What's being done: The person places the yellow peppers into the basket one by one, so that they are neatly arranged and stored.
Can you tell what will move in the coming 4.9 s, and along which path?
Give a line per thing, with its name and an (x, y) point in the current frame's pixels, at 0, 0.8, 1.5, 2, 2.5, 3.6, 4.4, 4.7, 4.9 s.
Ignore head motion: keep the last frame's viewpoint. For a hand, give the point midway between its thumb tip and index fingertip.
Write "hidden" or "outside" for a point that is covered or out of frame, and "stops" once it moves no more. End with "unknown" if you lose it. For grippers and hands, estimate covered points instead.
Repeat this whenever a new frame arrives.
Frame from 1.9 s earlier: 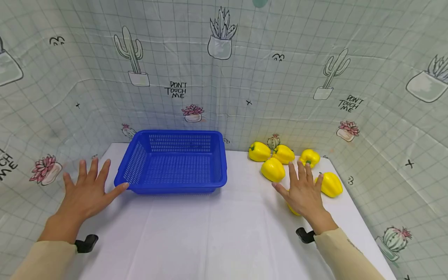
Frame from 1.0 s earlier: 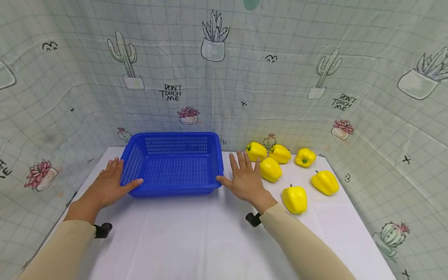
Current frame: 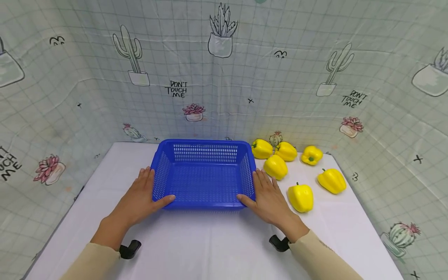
blue plastic basket: (204, 176) (212, 187) stops
yellow bell pepper: (300, 198) (300, 198) (300, 198) (300, 198) (298, 198) (295, 187) (277, 173) (266, 166) (258, 163)
left hand: (166, 182) (172, 196) stops
right hand: (248, 181) (258, 197) (261, 194) (285, 190) (297, 197) (297, 188) (284, 174) (277, 168) (272, 163)

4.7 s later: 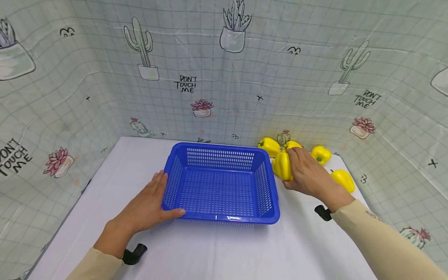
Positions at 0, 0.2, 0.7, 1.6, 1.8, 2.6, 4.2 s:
yellow bell pepper: (283, 166) (278, 162) (257, 151) (205, 158) (199, 162) (191, 170) (189, 171)
right hand: (286, 168) (280, 162) (261, 153) (209, 159) (204, 163) (195, 171) (194, 172)

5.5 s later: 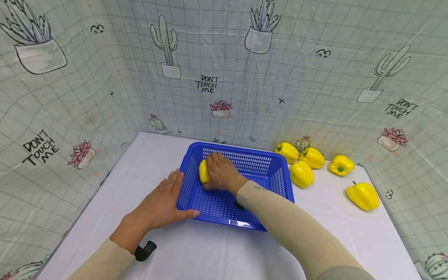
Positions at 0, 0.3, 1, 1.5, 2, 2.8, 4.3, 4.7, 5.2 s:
right hand: (208, 173) (209, 171) (211, 170) (222, 167) (259, 156) (304, 165) (301, 174) stops

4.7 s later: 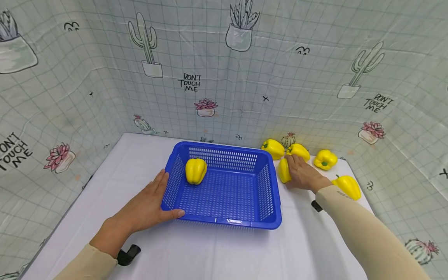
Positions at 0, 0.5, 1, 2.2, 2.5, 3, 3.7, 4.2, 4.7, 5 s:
yellow bell pepper: (285, 170) (286, 171) (286, 165) (265, 151) (247, 147) (222, 150) (217, 161) (218, 166) (214, 169) (214, 170)
right hand: (286, 171) (286, 171) (288, 164) (266, 152) (249, 147) (225, 149) (220, 160) (220, 165) (217, 170) (217, 171)

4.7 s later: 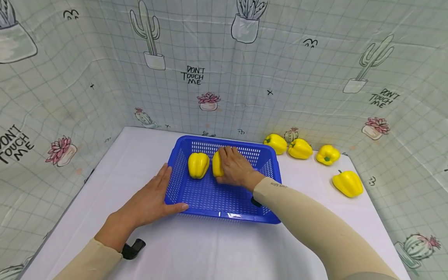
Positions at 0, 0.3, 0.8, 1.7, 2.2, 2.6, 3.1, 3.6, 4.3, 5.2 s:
right hand: (220, 165) (220, 166) (220, 168) (219, 166) (219, 163) (222, 160) (242, 154) (272, 153) (312, 165) (352, 182)

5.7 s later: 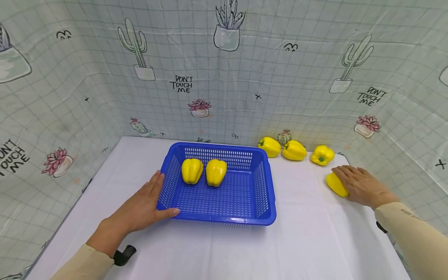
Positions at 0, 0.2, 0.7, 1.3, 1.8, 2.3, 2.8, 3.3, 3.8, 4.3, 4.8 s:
yellow bell pepper: (337, 184) (332, 184) (320, 183) (305, 179) (294, 174) (284, 164) (262, 154) (242, 164) (237, 172) stops
right hand: (338, 182) (331, 183) (320, 182) (306, 178) (295, 174) (286, 164) (265, 155) (244, 163) (240, 171) (239, 175) (239, 176)

